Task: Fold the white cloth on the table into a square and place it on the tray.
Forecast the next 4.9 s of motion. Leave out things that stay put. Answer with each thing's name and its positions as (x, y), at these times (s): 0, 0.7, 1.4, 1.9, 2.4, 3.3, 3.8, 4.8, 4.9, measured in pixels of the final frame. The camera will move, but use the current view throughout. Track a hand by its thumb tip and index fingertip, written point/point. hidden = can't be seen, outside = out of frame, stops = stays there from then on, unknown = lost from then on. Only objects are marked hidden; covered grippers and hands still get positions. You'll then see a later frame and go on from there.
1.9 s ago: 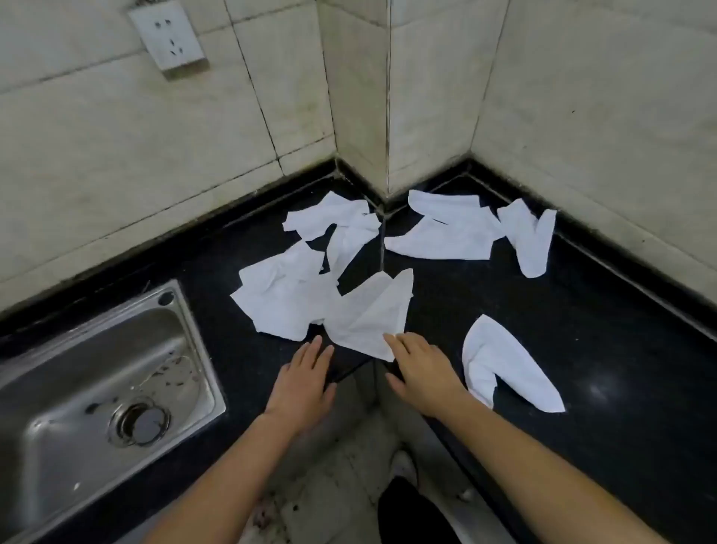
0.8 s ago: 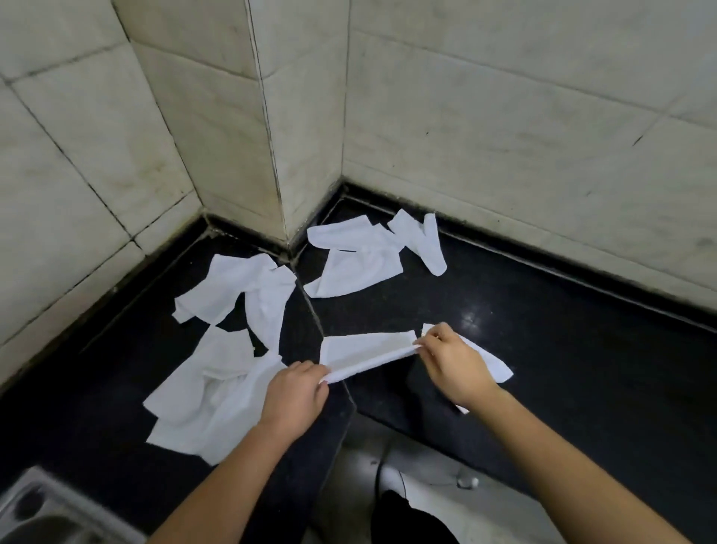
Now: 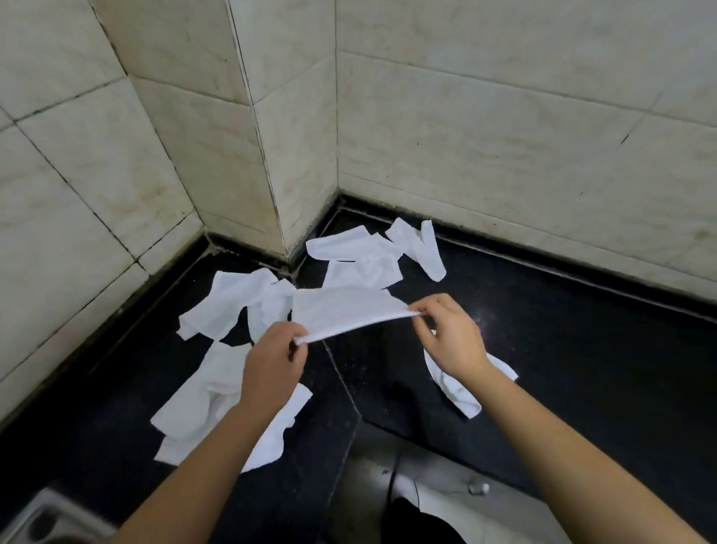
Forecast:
white cloth: (351, 312) (356, 398) (351, 379) (359, 345) (367, 358) (373, 367) (369, 341) (368, 357) (367, 368)
left hand: (298, 346)/(303, 336) (311, 444)/(315, 437) (298, 375)/(296, 372) (310, 344)/(311, 337) (333, 411)/(333, 406) (391, 327)/(393, 326) (381, 302)/(385, 303) (349, 411)/(356, 403) (350, 429)/(356, 427)
right hand: (418, 317)/(411, 309) (417, 408)/(409, 401) (388, 348)/(386, 343) (401, 325)/(399, 321) (420, 359)/(413, 355) (417, 349)/(421, 354) (410, 330)/(415, 329) (410, 396)/(405, 395) (411, 419)/(404, 416)

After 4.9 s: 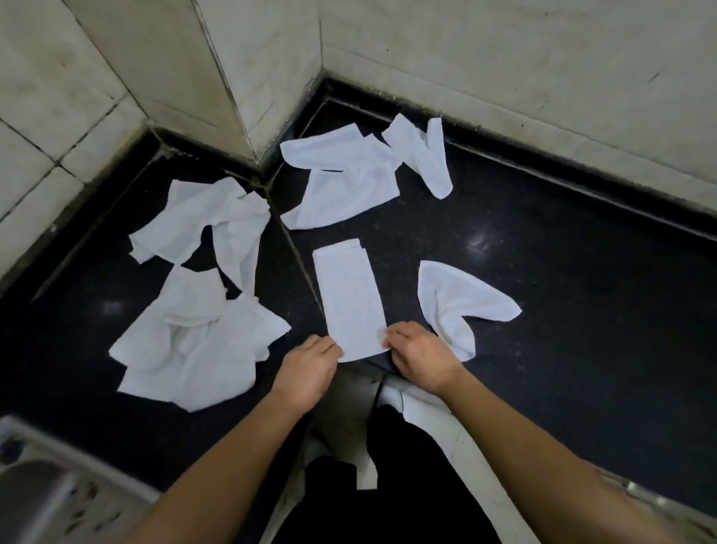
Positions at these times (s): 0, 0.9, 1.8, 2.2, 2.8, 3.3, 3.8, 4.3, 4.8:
white cloth: (351, 301) (351, 308) (350, 299) (349, 293) (345, 289) (347, 293) (347, 292) (351, 294) (397, 335)
left hand: (330, 362)/(336, 361) (333, 370)/(332, 369) (330, 300)/(324, 318) (323, 273)/(319, 278) (320, 272)/(317, 260) (335, 301)/(327, 274) (329, 292)/(326, 294) (334, 297)/(341, 288) (378, 314)/(382, 308)
right hand: (397, 354)/(390, 350) (384, 372)/(382, 352) (370, 301)/(380, 308) (368, 268)/(372, 270) (359, 297)/(360, 269) (357, 305)/(363, 269) (372, 284)/(372, 282) (379, 292)/(366, 286) (426, 341)/(419, 317)

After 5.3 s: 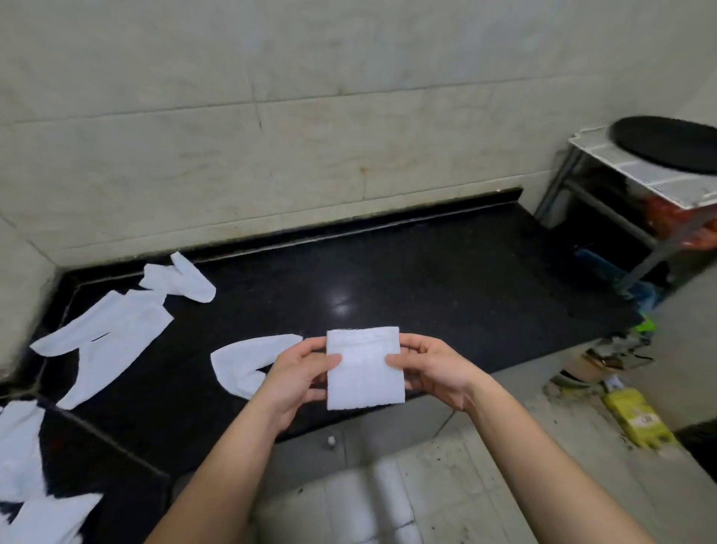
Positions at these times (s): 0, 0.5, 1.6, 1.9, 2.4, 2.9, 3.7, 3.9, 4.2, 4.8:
white cloth: (365, 368) (658, 328) outside (703, 132) (683, 141) (694, 137) hidden hidden hidden hidden
left hand: (340, 358)/(342, 345) (635, 311)/(629, 301) (712, 141)/(708, 140) (671, 136)/(660, 132) (657, 148)/(660, 141) (672, 119)/(645, 104) (541, 290)/(501, 275) (495, 385)/(444, 380) (402, 450)/(336, 468) (164, 409)/(94, 392)
right hand: (387, 362)/(378, 346) (678, 334)/(663, 314) outside (714, 124)/(700, 122) (687, 139)/(676, 133) (695, 108)/(683, 96) (531, 240)/(506, 203) (486, 308)/(449, 268) (402, 365)/(366, 328) (228, 327)/(204, 297)

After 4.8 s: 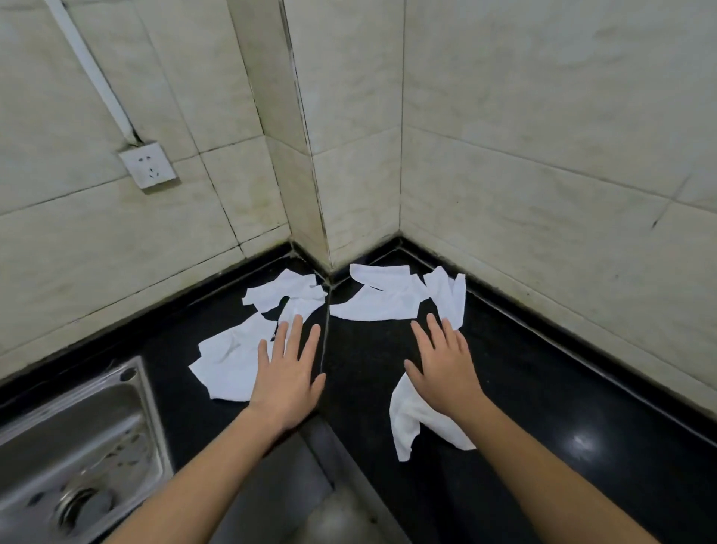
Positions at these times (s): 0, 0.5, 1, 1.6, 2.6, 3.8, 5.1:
white cloth: (378, 305) (378, 305) (378, 308) (350, 350) (363, 263) (351, 353) (351, 351)
left hand: (324, 368)/(312, 322) (343, 311)/(342, 289) (334, 326)/(340, 317) (326, 340)/(327, 331) (315, 253)/(319, 250) (313, 334)/(313, 330) (330, 355)/(332, 337)
right hand: (407, 363)/(418, 326) (408, 330)/(418, 312) (390, 331)/(392, 316) (379, 340)/(382, 338) (394, 261)/(394, 263) (388, 345)/(392, 343) (354, 358)/(369, 340)

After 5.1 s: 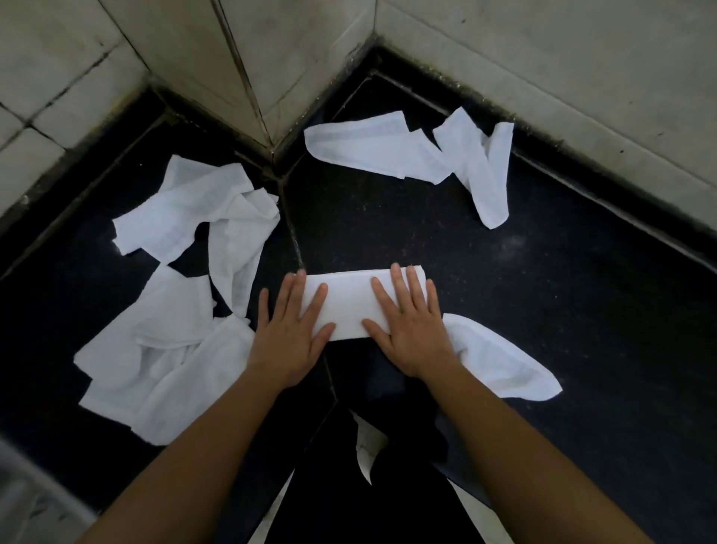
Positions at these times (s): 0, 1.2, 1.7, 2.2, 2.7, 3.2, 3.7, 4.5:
white cloth: (354, 302) (366, 302) (365, 303) (354, 302) (352, 305) (356, 312) (350, 318) (491, 379)
left hand: (328, 324)/(317, 286) (369, 328)/(363, 280) (304, 282)/(309, 274) (306, 279)/(311, 279) (321, 287)/(318, 282) (336, 278)/(382, 269) (358, 276)/(369, 276) (486, 342)/(488, 339)
right hand: (369, 320)/(379, 280) (414, 303)/(414, 307) (407, 268)/(408, 260) (330, 341)/(334, 317) (358, 341)/(366, 314) (353, 339)/(398, 309) (383, 314)/(384, 314) (544, 379)/(530, 378)

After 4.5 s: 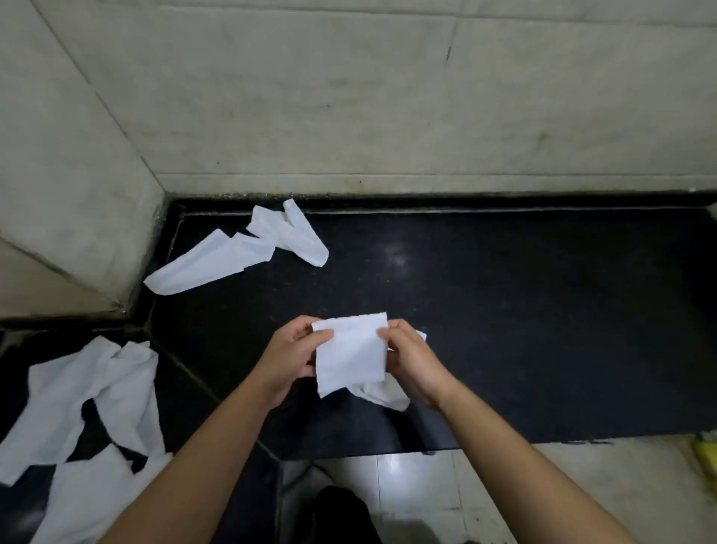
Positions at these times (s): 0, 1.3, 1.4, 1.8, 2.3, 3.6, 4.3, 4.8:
white cloth: (351, 353) outside outside outside outside outside outside outside
left hand: (331, 332)/(334, 330) outside outside outside outside outside outside outside
right hand: (379, 331)/(374, 336) outside outside outside outside outside outside outside

